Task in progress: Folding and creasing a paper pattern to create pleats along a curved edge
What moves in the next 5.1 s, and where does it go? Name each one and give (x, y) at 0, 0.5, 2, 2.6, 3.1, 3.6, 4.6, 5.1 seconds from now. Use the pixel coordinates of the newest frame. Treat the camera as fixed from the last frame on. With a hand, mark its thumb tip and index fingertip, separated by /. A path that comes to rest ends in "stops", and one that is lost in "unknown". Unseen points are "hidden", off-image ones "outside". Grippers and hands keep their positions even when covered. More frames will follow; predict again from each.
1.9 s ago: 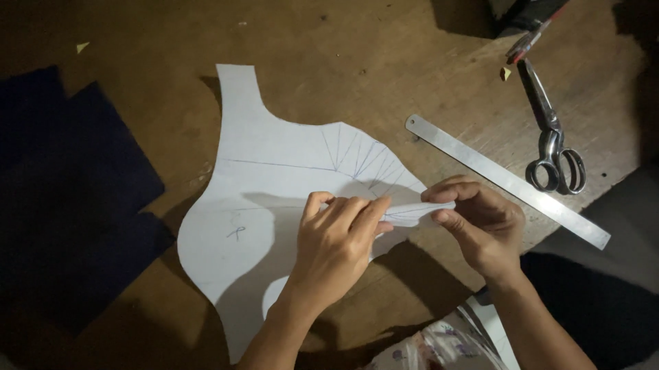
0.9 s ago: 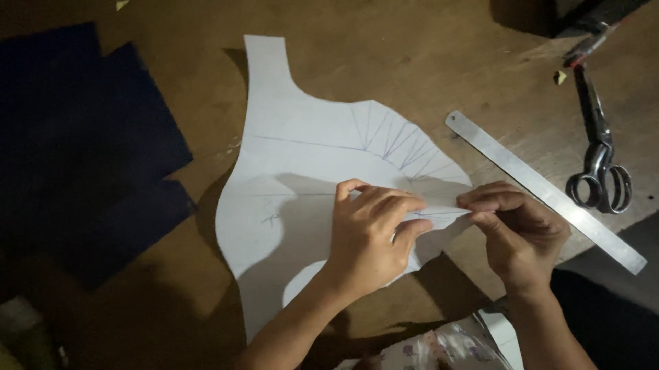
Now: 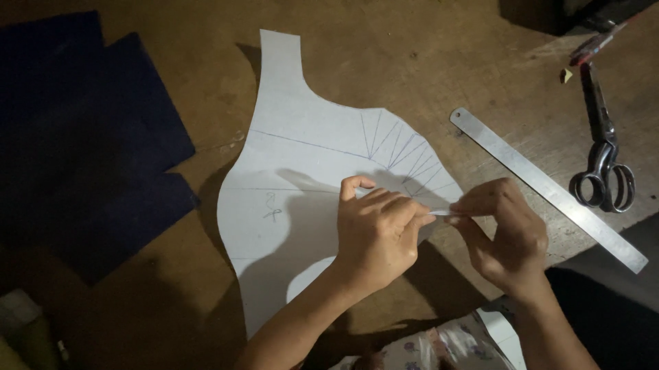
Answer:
white paper sewing pattern: (317, 185) (203, 148) (294, 147) (296, 145) (292, 162) (364, 193) (319, 208) (317, 216)
steel ruler: (549, 190) (549, 190) (529, 262) (587, 244) (557, 196) stops
left hand: (423, 207)/(421, 222) (405, 180)/(404, 189) (387, 201)/(393, 203) (395, 198)/(416, 166) (415, 151)/(416, 157) (428, 256)/(430, 251) (447, 235)/(439, 204) (457, 237)/(421, 221)
right hand: (449, 214)/(462, 209) (403, 199)/(412, 187) (447, 216)/(423, 186) (500, 193)/(486, 167) (477, 216)/(446, 227) (492, 199)/(446, 187) (535, 195)/(458, 195) (474, 237)/(489, 209)

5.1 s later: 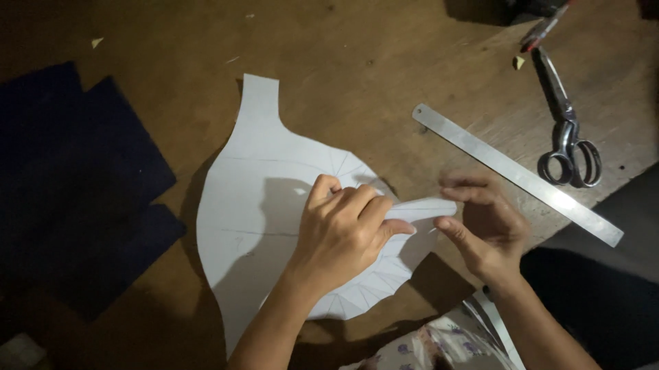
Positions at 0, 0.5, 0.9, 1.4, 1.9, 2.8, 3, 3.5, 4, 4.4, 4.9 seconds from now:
white paper sewing pattern: (288, 221) (287, 218) (299, 226) (294, 236) (290, 238) (283, 237) (284, 234) (286, 234) (285, 229) (247, 203) (271, 189)
left hand: (419, 224)/(384, 213) (417, 221)/(378, 226) (408, 239)/(394, 207) (396, 217)/(386, 211) (388, 212)/(383, 221) (384, 212)/(382, 220) (380, 211)/(384, 221) (374, 214)/(386, 222) (383, 209)/(386, 219) (367, 174)/(372, 174) (371, 177)/(373, 181)
right hand: (439, 223)/(449, 195) (438, 215)/(442, 205) (435, 212)/(439, 204) (431, 210)/(434, 198) (430, 208)/(433, 198) (430, 211)/(437, 209) (431, 212)/(434, 207) (429, 214)/(432, 210) (429, 216)/(438, 218) (400, 188)/(406, 179) (416, 216)/(405, 200)

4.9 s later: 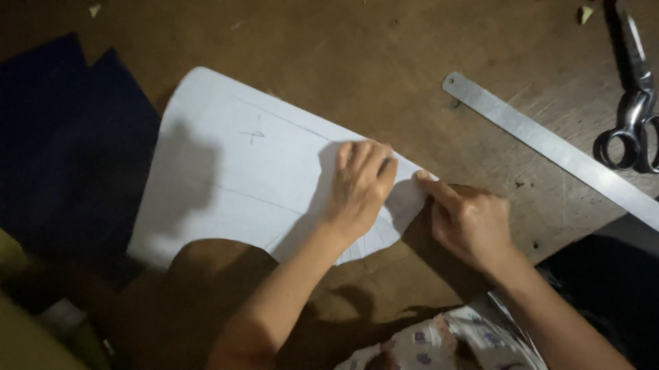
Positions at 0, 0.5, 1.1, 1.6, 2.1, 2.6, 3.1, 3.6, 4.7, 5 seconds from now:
white paper sewing pattern: (278, 175) (284, 168) (277, 165) (276, 166) (274, 162) (282, 205) (321, 210) (307, 208) (305, 210) (306, 204)
steel ruler: (561, 156) (561, 156) (560, 212) (564, 229) (585, 158) (572, 167) stops
left hand: (388, 162)/(390, 167) (395, 184)/(394, 161) (384, 180)/(385, 185) (374, 189)/(389, 176) (401, 181)/(395, 135) (408, 198)/(402, 197) (427, 233)/(415, 211) (430, 219)/(425, 192) (438, 211)/(427, 194) (437, 215)/(425, 200)
right hand: (437, 205)/(426, 187) (492, 136)/(485, 129) (448, 161)/(434, 135) (465, 200)/(425, 165) (485, 123)/(476, 93) (479, 206)/(470, 223) (470, 215)/(446, 194) (468, 232)/(450, 192) (471, 208)/(481, 201) (481, 215)/(487, 206)

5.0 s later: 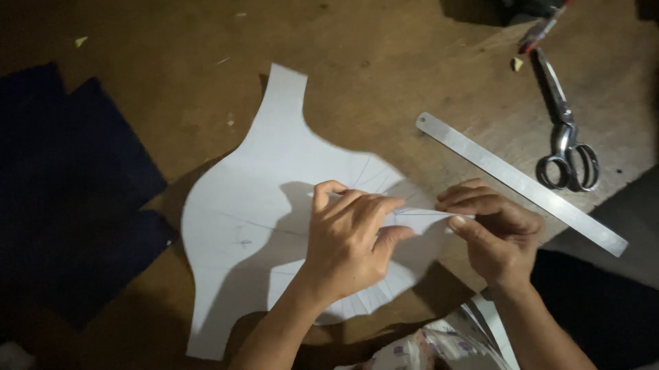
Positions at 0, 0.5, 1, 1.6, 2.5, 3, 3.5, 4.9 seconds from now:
white paper sewing pattern: (293, 216) (283, 227) (256, 232) (271, 202) (264, 192) (256, 190) (260, 186) (322, 203)
steel ruler: (521, 184) (521, 184) (521, 184) (521, 184) (536, 185) (499, 223) (501, 229) (541, 195)
left hand: (411, 221)/(400, 208) (401, 213)/(393, 219) (375, 218)/(383, 236) (375, 196)/(376, 183) (388, 205)/(380, 199) (368, 210)/(372, 210) (374, 203)/(372, 198) (431, 248)/(413, 209)
right hand: (448, 221)/(453, 213) (448, 222)/(452, 216) (435, 224)/(439, 224) (413, 209)/(414, 206) (457, 148)/(457, 115) (413, 200)/(397, 183) (434, 208)/(395, 186) (438, 231)/(424, 216)

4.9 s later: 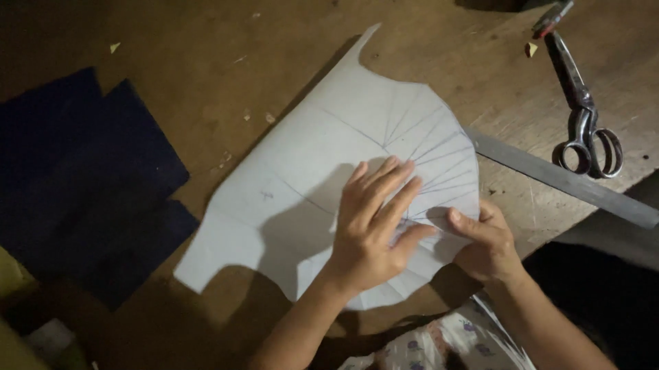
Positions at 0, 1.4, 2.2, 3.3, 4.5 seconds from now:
white paper sewing pattern: (335, 185) (319, 184) (308, 188) (248, 176) (290, 162)
steel ruler: (561, 179) (561, 179) (561, 179) (561, 179) (519, 156)
left hand: (440, 223)/(421, 185) (432, 198)/(419, 193) (425, 200)/(412, 193) (389, 172)/(392, 167) (410, 191)/(398, 178)
right hand: (449, 212)/(436, 199) (468, 200)/(471, 193) (467, 198)/(473, 193) (421, 189)/(424, 179) (463, 137)/(462, 130)

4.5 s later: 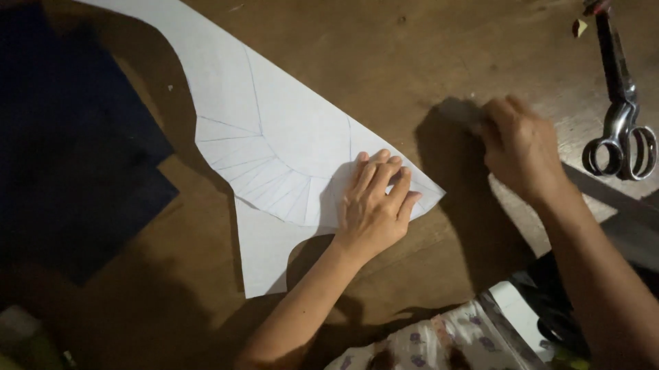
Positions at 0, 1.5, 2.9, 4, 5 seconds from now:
white paper sewing pattern: (283, 149) (263, 158) (329, 190) (309, 234) (305, 232)
left hand: (418, 191)/(407, 176) (421, 157)/(407, 159) (442, 236)/(444, 194) (439, 232)/(438, 219) (459, 241)/(448, 224)
right hand: (480, 132)/(480, 123) (495, 132)/(487, 130) (468, 231)/(446, 213) (499, 233)/(493, 214) (512, 222)/(508, 216)

